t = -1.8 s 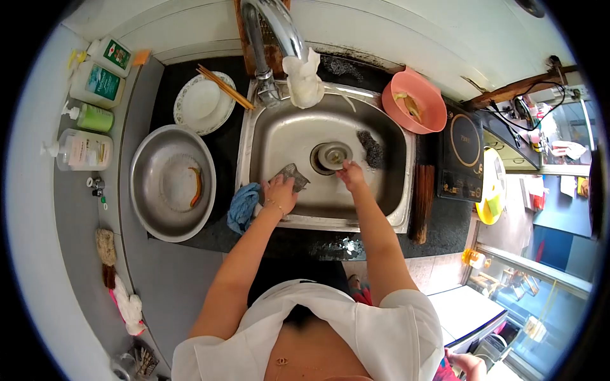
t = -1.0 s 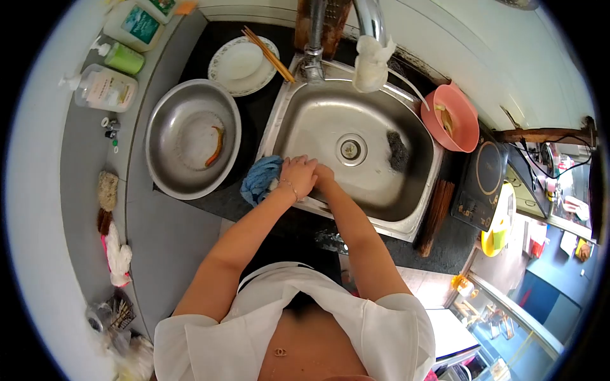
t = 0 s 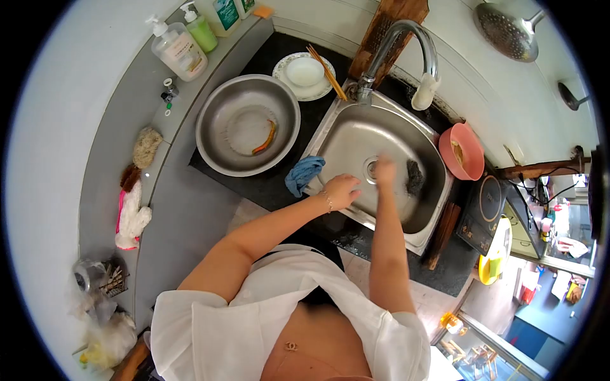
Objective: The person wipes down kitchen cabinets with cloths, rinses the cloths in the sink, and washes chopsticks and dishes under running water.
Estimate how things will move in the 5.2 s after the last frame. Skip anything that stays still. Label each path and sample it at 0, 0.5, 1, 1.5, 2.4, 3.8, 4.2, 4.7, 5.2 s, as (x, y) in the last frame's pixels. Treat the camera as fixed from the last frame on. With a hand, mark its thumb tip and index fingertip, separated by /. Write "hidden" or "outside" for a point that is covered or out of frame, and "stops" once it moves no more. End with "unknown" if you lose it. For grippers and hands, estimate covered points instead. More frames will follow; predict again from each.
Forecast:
gray scouring cloth: hidden (383, 162) (367, 188) (374, 189) (341, 166) (202, 134) (208, 141) stops
bunch of light wooden chopsticks: (327, 72) (327, 72) (327, 72) (327, 72) (327, 72) (327, 72) (327, 72) (324, 64) (339, 66)
left hand: (358, 192)/(358, 183) (364, 189)/(363, 180) (368, 184)/(367, 176) (367, 183)/(365, 175) (340, 176)/(336, 172) (191, 130)/(189, 125) (193, 143)/(187, 144) (219, 149)/(215, 144) (277, 111)/(279, 110)
right hand: (383, 162)/(382, 167) (379, 157)/(379, 161) (377, 171)/(374, 168) (379, 176)/(377, 170) (344, 171)/(345, 163) (357, 189)/(354, 186) (334, 119)/(338, 115) (329, 83)/(336, 76) (328, 81)/(331, 77)

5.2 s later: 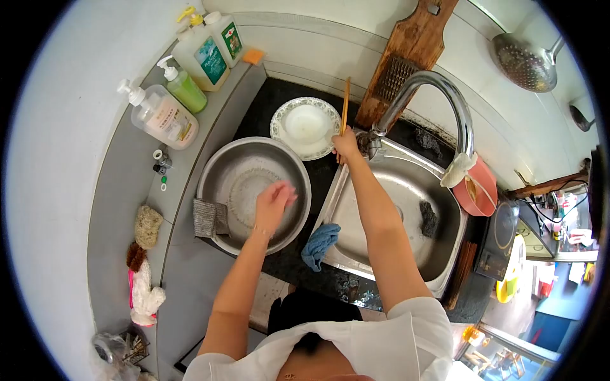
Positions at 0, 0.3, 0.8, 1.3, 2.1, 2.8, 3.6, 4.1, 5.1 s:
bunch of light wooden chopsticks: (344, 116) (349, 105) (364, 117) (416, 231) (410, 217) (411, 211) (395, 216) (397, 219) (397, 225)
white plate with patterned rim: (306, 129) (309, 120) (311, 126) (363, 234) (386, 228) stops
small white bowl: (307, 125) (308, 115) (309, 121) (365, 235) (358, 206) (377, 226) stops
left hand: (285, 188)/(287, 184) (291, 137)/(283, 135) (301, 143)/(297, 128) (359, 255)/(355, 228) (364, 219)/(371, 201) (378, 227)/(371, 217) (402, 164)/(392, 147) (400, 189)/(390, 167) (396, 191)/(399, 190)
right hand: (334, 136)/(337, 130) (341, 127)/(343, 120) (348, 142)/(352, 134) (395, 252)/(399, 239) (401, 235)/(403, 229) (404, 230)/(403, 234) (396, 205)/(394, 203) (400, 207)/(398, 201) (398, 197)/(396, 188)

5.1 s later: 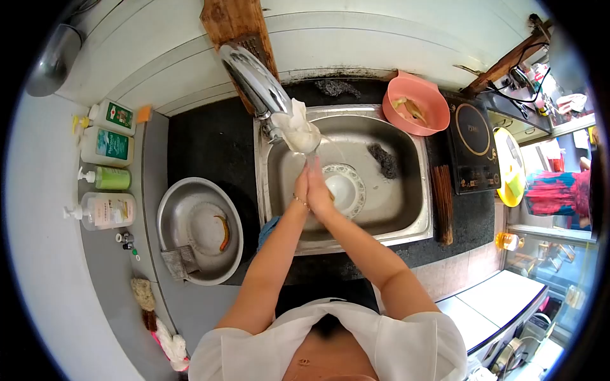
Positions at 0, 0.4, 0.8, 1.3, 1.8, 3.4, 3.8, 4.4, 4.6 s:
bunch of light wooden chopsticks: (329, 193) (328, 194) (327, 195) (324, 180) (337, 193) hidden hidden (341, 196) (340, 196)
left hand: (308, 162)/(318, 156) (319, 172)/(323, 162) (311, 168)/(318, 159) (297, 175)/(322, 166) (294, 172)/(318, 166) (297, 148)/(307, 135) (296, 156)/(315, 147) (310, 162)/(321, 156) (311, 164)/(320, 160)
right hand: (312, 167)/(313, 157) (318, 159)/(321, 148) (310, 170)/(315, 157) (349, 158)/(330, 155) (331, 161)/(324, 159) (305, 148)/(304, 136) (293, 153)/(298, 139) (308, 161)/(316, 142) (315, 166)/(322, 147)

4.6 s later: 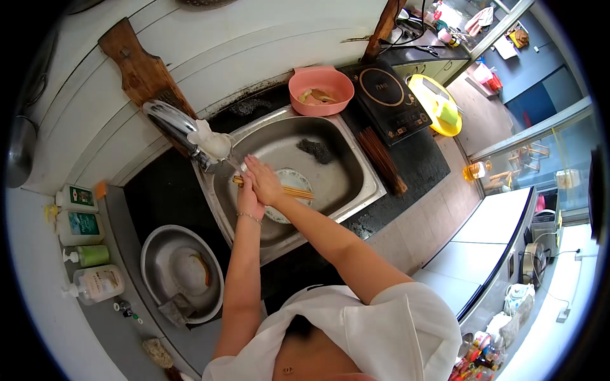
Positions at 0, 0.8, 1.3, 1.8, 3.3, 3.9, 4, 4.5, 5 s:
bunch of light wooden chopsticks: (279, 190) (240, 176) (268, 177) (231, 178) (269, 179) (241, 195) (241, 195) (240, 191) (255, 197)
left hand: (244, 173)/(252, 168) (252, 166)/(258, 170) (237, 146)/(245, 151) (242, 167)/(253, 165) (245, 157)/(253, 161) (220, 182)/(237, 194) (220, 187)/(237, 200) (205, 199)/(222, 209) (261, 214)/(266, 215)
right hand: (248, 173)/(249, 156) (272, 179)/(276, 189) (296, 176)/(298, 184) (258, 164)/(259, 173) (292, 171)/(288, 176) (248, 181)/(243, 182) (248, 184)/(247, 185) (269, 159)/(266, 164) (247, 187)/(254, 189)

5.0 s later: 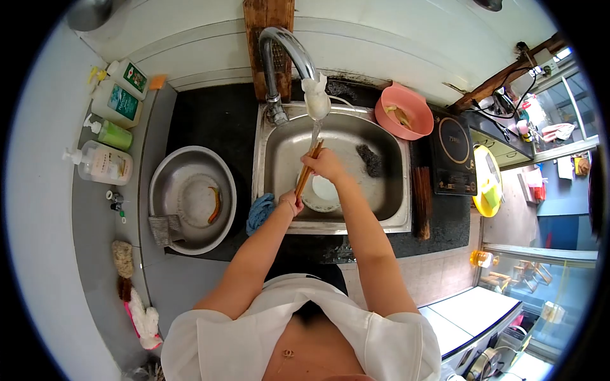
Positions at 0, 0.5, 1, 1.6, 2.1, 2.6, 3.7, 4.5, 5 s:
bunch of light wooden chopsticks: (308, 170) (326, 158) (366, 196) (367, 204) (458, 239) (442, 236) stops
blue dishcloth: (260, 212) (260, 212) (260, 212) (260, 212) (260, 212) (260, 212) (312, 208) (370, 188) (370, 188)
left hand: (295, 188)/(299, 191) (290, 151)/(293, 151) (271, 100)/(275, 100) (316, 187)/(320, 188) (332, 185)/(333, 186) (336, 191)/(336, 191) (309, 197)/(303, 193) (317, 190)/(317, 188) (316, 176)/(314, 170)
right hand: (304, 157)/(308, 163) (324, 153)/(330, 155) (367, 190)/(368, 189) (366, 208)/(368, 205) (464, 254)/(462, 249) (446, 253)/(441, 253) (314, 207)/(313, 198) (335, 194)/(329, 185) (332, 186)/(324, 181)

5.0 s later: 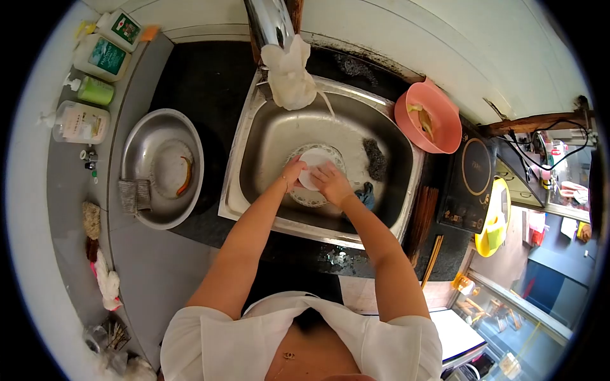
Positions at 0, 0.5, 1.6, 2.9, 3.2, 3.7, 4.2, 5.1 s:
small white bowl: (314, 169) (317, 151) (314, 151) (298, 143) (312, 152) (297, 131) (291, 143) (297, 157)
left hand: (305, 166)/(307, 157) (304, 155)/(304, 141) (326, 169)/(326, 149) (292, 139)/(298, 140) (304, 146)/(307, 147) (288, 143)/(294, 145) (299, 163)/(301, 153) (289, 178)/(299, 156)
right hand: (320, 183)/(312, 176) (315, 179)/(310, 168) (316, 163)/(313, 153) (287, 120)/(286, 109) (304, 119)/(309, 118) (315, 122)/(307, 122) (297, 136)/(293, 127) (308, 130)/(291, 131)

